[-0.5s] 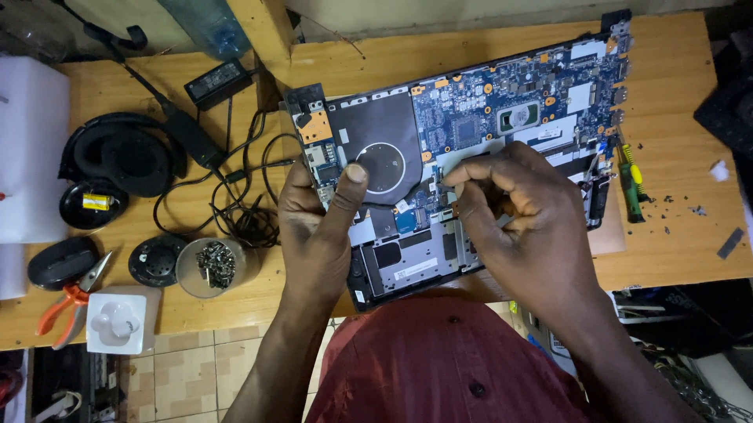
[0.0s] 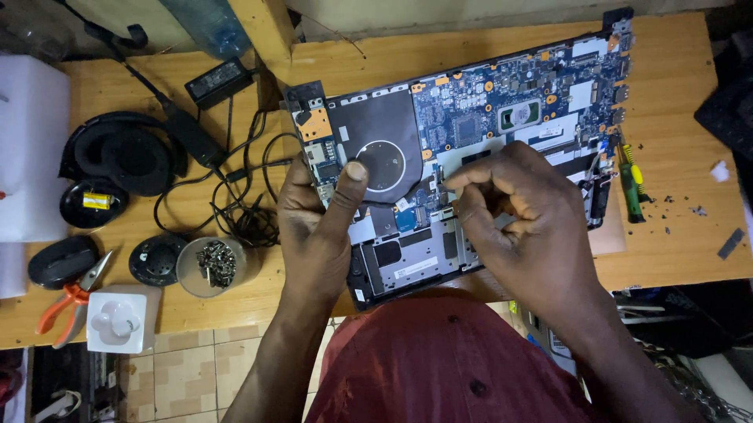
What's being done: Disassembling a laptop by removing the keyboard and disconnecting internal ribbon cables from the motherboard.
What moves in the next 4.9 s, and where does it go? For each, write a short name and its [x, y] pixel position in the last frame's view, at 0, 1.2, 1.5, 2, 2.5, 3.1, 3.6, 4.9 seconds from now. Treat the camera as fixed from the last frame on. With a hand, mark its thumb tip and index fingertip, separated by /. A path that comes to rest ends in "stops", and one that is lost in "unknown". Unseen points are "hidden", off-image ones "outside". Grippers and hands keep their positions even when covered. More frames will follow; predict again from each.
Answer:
opened laptop with exposed motherboard: [459, 156] [458, 159] [459, 157] [452, 153] [452, 152] [452, 153] [453, 153] [471, 165]
right hand: [462, 191]/[449, 187] [463, 202]/[450, 197] [469, 202]/[450, 194] [469, 189]/[450, 190] [465, 186]/[449, 188] [464, 186]/[446, 186] [463, 183]/[455, 172] [435, 193]/[434, 178]

